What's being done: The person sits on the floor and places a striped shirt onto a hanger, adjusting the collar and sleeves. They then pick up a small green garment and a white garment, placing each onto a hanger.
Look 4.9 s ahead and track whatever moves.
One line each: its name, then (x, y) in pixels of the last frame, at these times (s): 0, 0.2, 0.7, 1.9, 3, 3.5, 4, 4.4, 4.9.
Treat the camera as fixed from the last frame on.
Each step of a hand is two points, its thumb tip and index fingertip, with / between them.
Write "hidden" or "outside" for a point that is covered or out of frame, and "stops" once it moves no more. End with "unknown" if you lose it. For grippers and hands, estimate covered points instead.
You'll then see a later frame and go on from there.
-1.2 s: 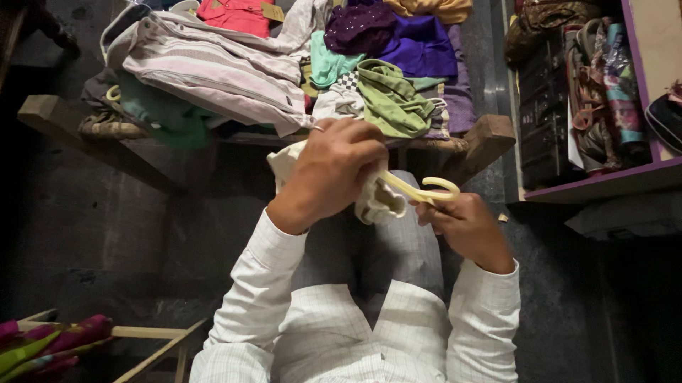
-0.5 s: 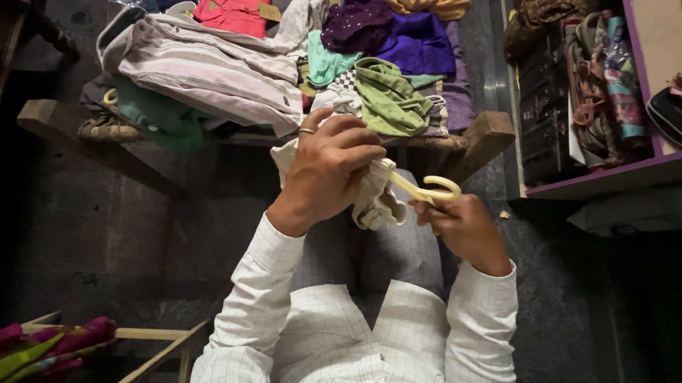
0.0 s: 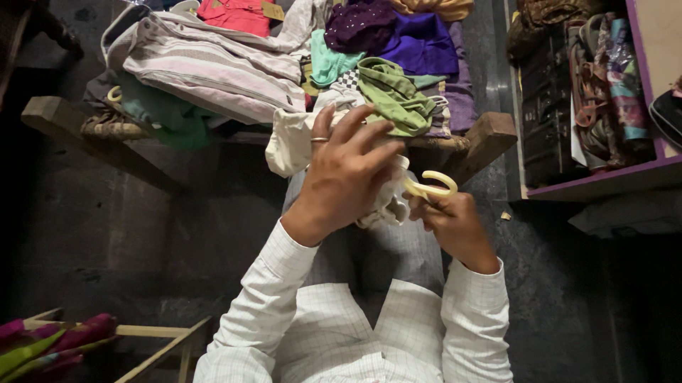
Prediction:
pale yellow plastic hanger: (413, 189) (413, 188) (398, 158) (385, 128) (381, 169) (379, 173) (379, 169) (373, 175) (371, 173)
small white garment: (346, 168) (347, 165) (345, 168) (347, 164) (367, 187) stops
left hand: (389, 172)/(397, 148) (373, 159)/(383, 139) (338, 147)/(343, 126) (334, 141)/(330, 124) (330, 166)/(338, 151) (325, 169)/(336, 156) (323, 171)/(338, 153) (320, 173)/(337, 157) (315, 176)/(334, 160)
right hand: (421, 207)/(405, 196) (419, 208)/(402, 197) (475, 201)/(461, 177) (395, 192)/(399, 185) (471, 184)/(467, 177) (487, 199)/(469, 177) (492, 201)/(478, 168) (490, 191)/(503, 179) (494, 186)/(487, 172)

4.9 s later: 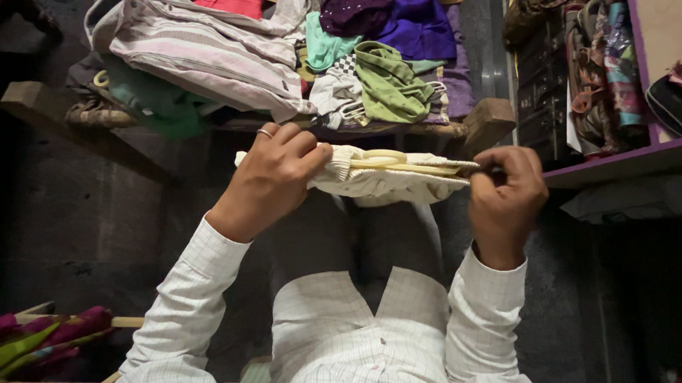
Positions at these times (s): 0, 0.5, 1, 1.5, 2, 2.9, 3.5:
pale yellow plastic hanger: (364, 164) (352, 164) (348, 161) (351, 169) (347, 159) (372, 172) (396, 174)
small white garment: (358, 182) (346, 181) (340, 179) (340, 181) (345, 179) (355, 192) (380, 191)
left hand: (306, 167)/(326, 150) (295, 170)/(309, 156) (298, 168)/(304, 158) (308, 177)/(313, 167) (307, 177)/(312, 163) (321, 178)/(331, 165) (324, 179)/(321, 153)
right hand: (488, 177)/(481, 162) (473, 171)/(471, 157) (446, 161)/(441, 159) (460, 159)/(455, 153) (448, 160)/(446, 150) (447, 190)/(435, 157) (478, 193)/(472, 167)

